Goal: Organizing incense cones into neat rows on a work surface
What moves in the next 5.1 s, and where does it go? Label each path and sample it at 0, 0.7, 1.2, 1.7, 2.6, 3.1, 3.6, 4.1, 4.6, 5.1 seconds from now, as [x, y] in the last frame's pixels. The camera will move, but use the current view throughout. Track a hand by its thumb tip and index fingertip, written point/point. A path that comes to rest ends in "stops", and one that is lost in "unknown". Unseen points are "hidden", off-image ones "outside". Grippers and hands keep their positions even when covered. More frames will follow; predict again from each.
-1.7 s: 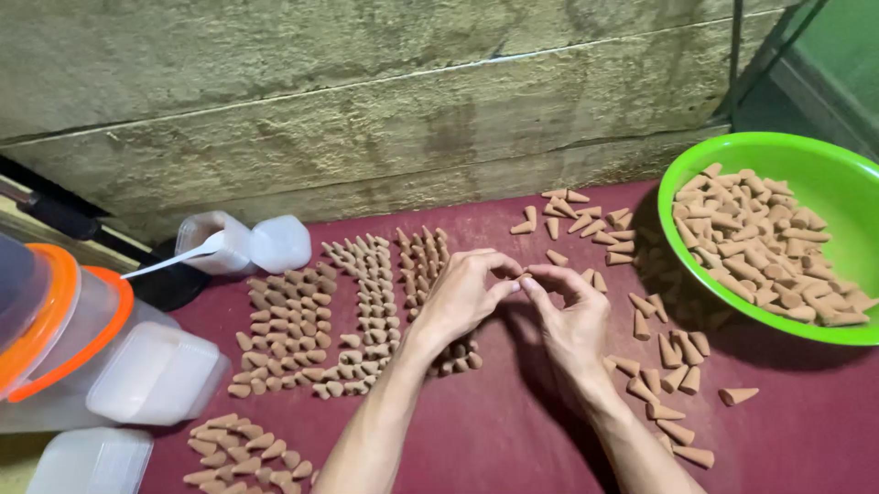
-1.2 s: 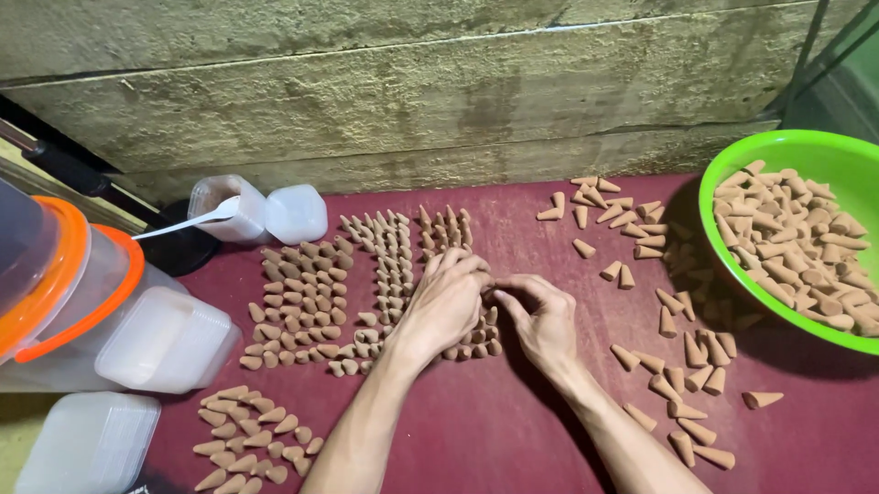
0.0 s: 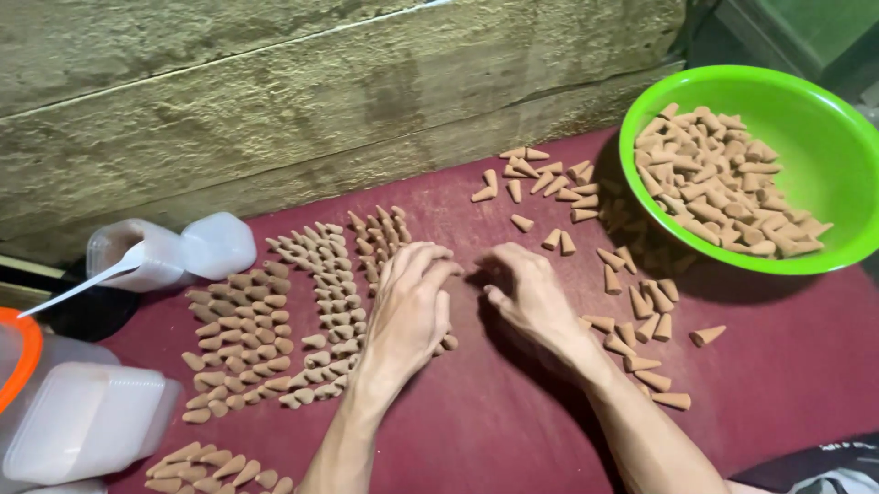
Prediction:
brown incense cone: [610, 258] hidden hidden [444, 250] [413, 250] [417, 256] hidden hidden hidden hidden
brown incense cone: [626, 258] hidden hidden [500, 230] hidden hidden hidden hidden hidden hidden
left hand: [436, 292]/[459, 278] [589, 267]/[601, 252] [564, 246]/[573, 239] [439, 249]/[435, 249] [415, 254]/[419, 240] [420, 266]/[420, 246] [417, 265]/[416, 250] [420, 267]/[419, 254] [455, 271]/[456, 256] [581, 361]/[591, 338]
right hand: [483, 290]/[475, 262] [613, 257]/[607, 260] [574, 239]/[572, 232] [497, 256]/[487, 241] [426, 277]/[428, 259] [417, 274]/[411, 241] [435, 286]/[433, 278] [426, 288]/[421, 272] [534, 258]/[526, 229] [630, 370]/[637, 349]

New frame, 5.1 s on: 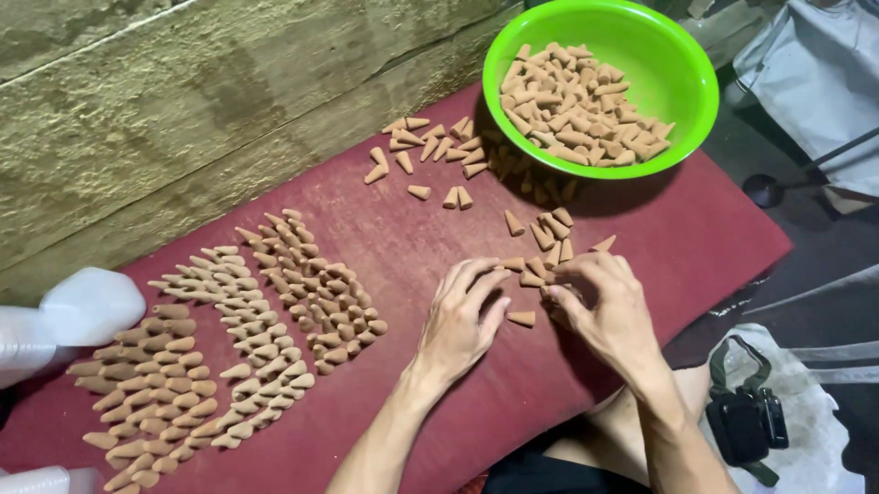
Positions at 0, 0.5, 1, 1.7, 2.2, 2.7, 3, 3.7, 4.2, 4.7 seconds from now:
brown incense cone: [512, 263] [491, 268] [467, 274] [250, 262] [272, 259] [305, 253] [323, 218] [323, 227] hidden hidden
brown incense cone: hidden [567, 301] [540, 279] [331, 234] [325, 251] hidden hidden hidden hidden hidden
left hand: [506, 298]/[509, 274] [530, 286]/[532, 269] [468, 283]/[473, 262] [253, 270]/[236, 264] [274, 262]/[263, 257] [312, 266]/[291, 248] [268, 267]/[251, 258] [262, 268]/[261, 265] [307, 262]/[306, 260] [280, 265]/[281, 263]
right hand: [552, 293]/[553, 272] [547, 303]/[552, 285] [537, 288]/[538, 270] [337, 235]/[331, 222] [328, 253]/[318, 241] [302, 262]/[293, 241] [325, 221]/[316, 210] [331, 240]/[318, 228] [414, 167]/[411, 151] [421, 145]/[424, 135]

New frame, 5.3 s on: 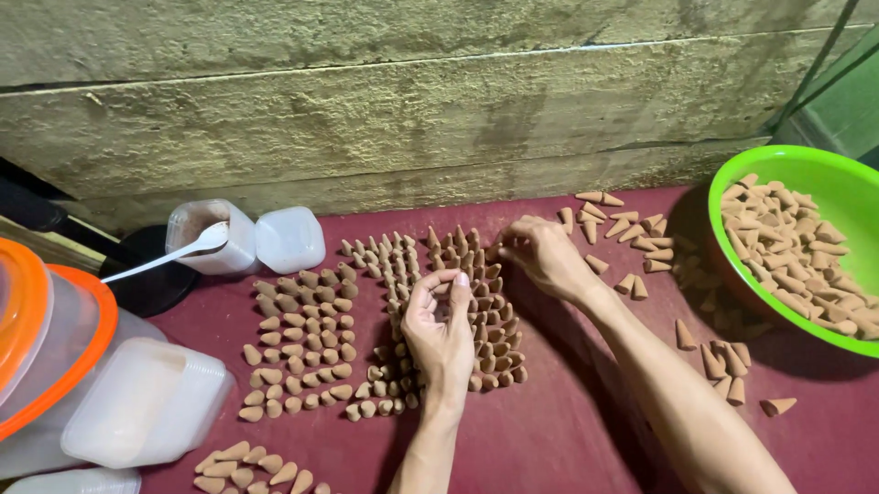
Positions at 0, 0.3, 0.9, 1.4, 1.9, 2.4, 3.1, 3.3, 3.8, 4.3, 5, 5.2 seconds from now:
brown incense cone: hidden hidden [593, 218] [594, 209] [578, 220] [493, 241] [488, 241] hidden hidden hidden hidden hidden
brown incense cone: hidden hidden hidden hidden hidden [595, 207] [595, 207] [595, 207] [593, 207] [532, 212] [488, 231] [489, 231]
left hand: [461, 276]/[458, 273] [460, 275]/[456, 273] [466, 278]/[461, 276] [487, 286]/[482, 280] [479, 285]/[475, 280] [473, 284]/[469, 280] [477, 284]/[473, 282] [477, 286]/[473, 281] [481, 288]/[478, 282] [480, 288]/[474, 280] [472, 284]/[470, 280] [472, 285]/[468, 279]
right hand: [503, 258]/[501, 250] [501, 264]/[500, 256] [510, 264]/[506, 248] [607, 223]/[599, 219] [587, 214]/[585, 211] [498, 231]/[498, 230] [490, 238]/[487, 238] [495, 236]/[484, 229] [598, 207]/[601, 211] [536, 218]/[535, 212] [490, 228]/[488, 232] [488, 226]/[486, 231]

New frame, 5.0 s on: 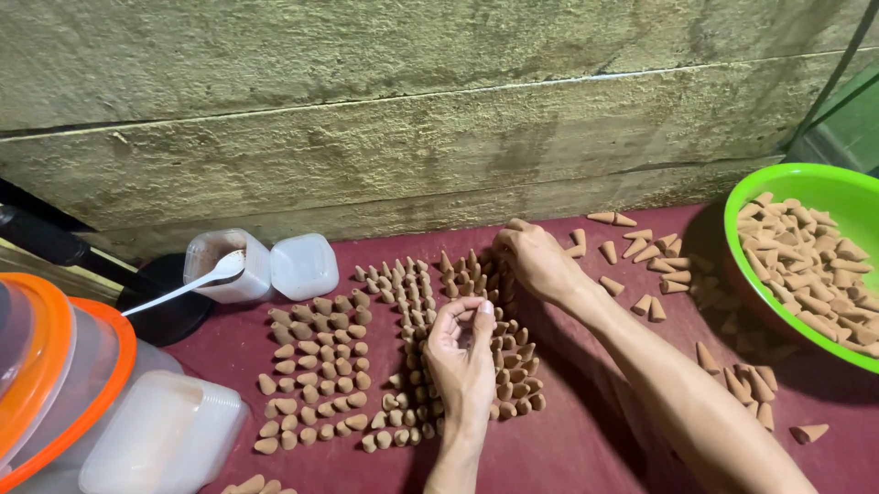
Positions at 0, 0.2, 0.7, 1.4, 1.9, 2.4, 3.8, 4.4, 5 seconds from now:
brown incense cone: [602, 217] [602, 217] [597, 217] [592, 217] [599, 225] [592, 334] [549, 398] hidden hidden
brown incense cone: [624, 220] [624, 220] hidden hidden hidden [574, 362] [528, 349] [582, 390] [574, 393]
left hand: [486, 307]/[484, 303] [486, 308]/[482, 303] [494, 313]/[490, 306] [499, 312]/[494, 306] [504, 314]/[501, 310] [593, 375]/[581, 346] [548, 355]/[533, 333] [584, 403]/[589, 383] [571, 421]/[579, 380]
right hand: [501, 249]/[500, 253] [499, 247]/[497, 252] [587, 229]/[587, 217] [611, 224]/[605, 216] [599, 238]/[602, 222] [591, 355]/[581, 339] [549, 410]/[549, 390] [591, 394]/[590, 376] [571, 400]/[571, 387]

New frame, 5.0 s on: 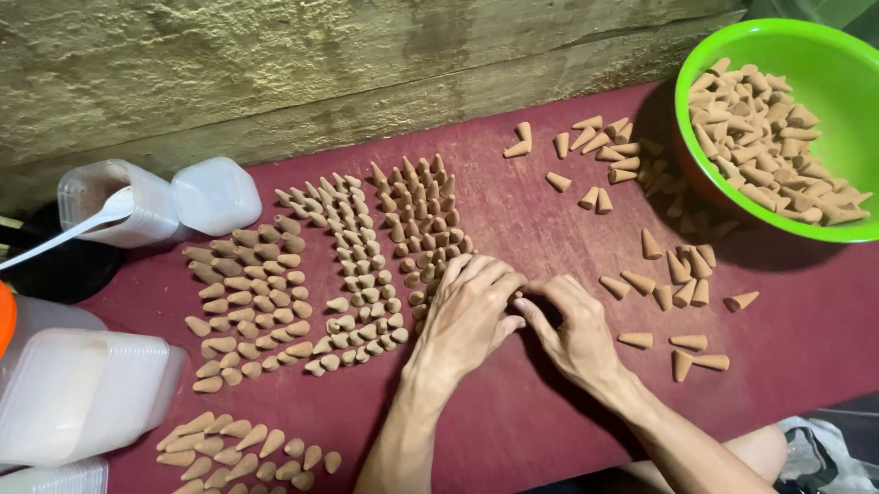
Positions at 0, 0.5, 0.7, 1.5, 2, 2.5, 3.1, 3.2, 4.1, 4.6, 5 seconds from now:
brown incense cone: [614, 287] [614, 287] [592, 282] [501, 261] [496, 276] [495, 280] hidden hidden hidden hidden hidden
brown incense cone: [639, 281] [603, 274] [589, 271] [533, 259] [517, 281] [516, 282] [515, 286] [515, 286] [515, 286] hidden hidden
brown incense cone: [651, 244] [651, 244] [651, 244] [651, 244] [651, 244] [651, 244] [651, 244] [651, 244] [590, 234] [548, 228] [533, 238]
brown incense cone: [677, 268] [677, 268] [677, 268] [677, 268] [677, 268] [677, 268] [677, 268] [677, 268] [666, 271] [619, 252] [524, 261]
left hand: [520, 322]/[525, 282] [603, 325]/[605, 303] [603, 305]/[612, 288] [500, 274]/[514, 258] [494, 291]/[487, 286] [495, 299]/[487, 286] [495, 296]/[498, 285] [503, 292]/[509, 271] [661, 257]/[658, 251] [548, 239]/[554, 226] [502, 267]/[505, 261]
right hand: [518, 303]/[518, 291] [631, 292]/[633, 271] [630, 300]/[624, 281] [532, 268]/[525, 253] [521, 285]/[517, 278] [517, 289]/[515, 282] [533, 293]/[530, 279] [543, 296]/[537, 282] [670, 289]/[672, 266] [616, 266]/[610, 249] [526, 256]/[516, 256]

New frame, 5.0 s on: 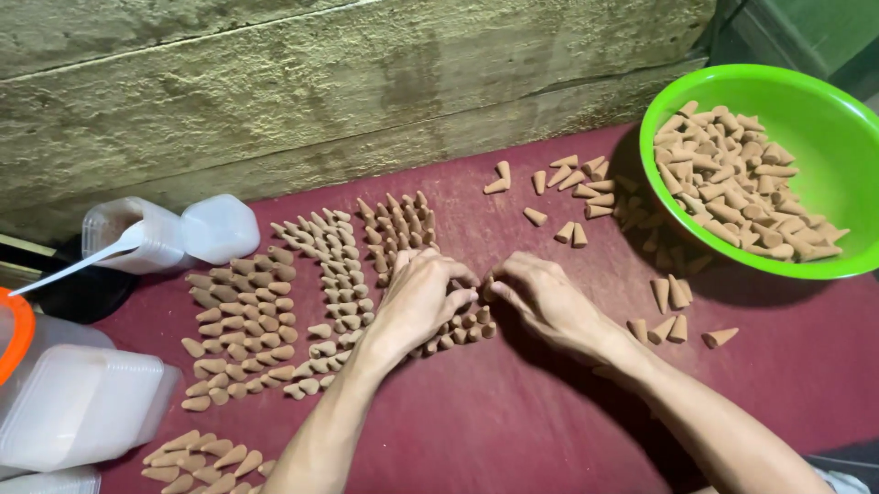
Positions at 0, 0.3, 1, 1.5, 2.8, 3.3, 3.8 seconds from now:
brown incense cone: [500, 270] [490, 277] [467, 292] [477, 309] hidden hidden hidden
left hand: [473, 297]/[477, 291] [470, 307]/[470, 301] [461, 308]/[461, 297] [452, 329]/[458, 312] outside stops
right hand: [493, 286]/[486, 286] [484, 297]/[488, 297] [505, 301]/[496, 291] [560, 322]/[550, 306] [463, 272]/[474, 271] [469, 280]/[472, 281] [475, 288]/[476, 296]

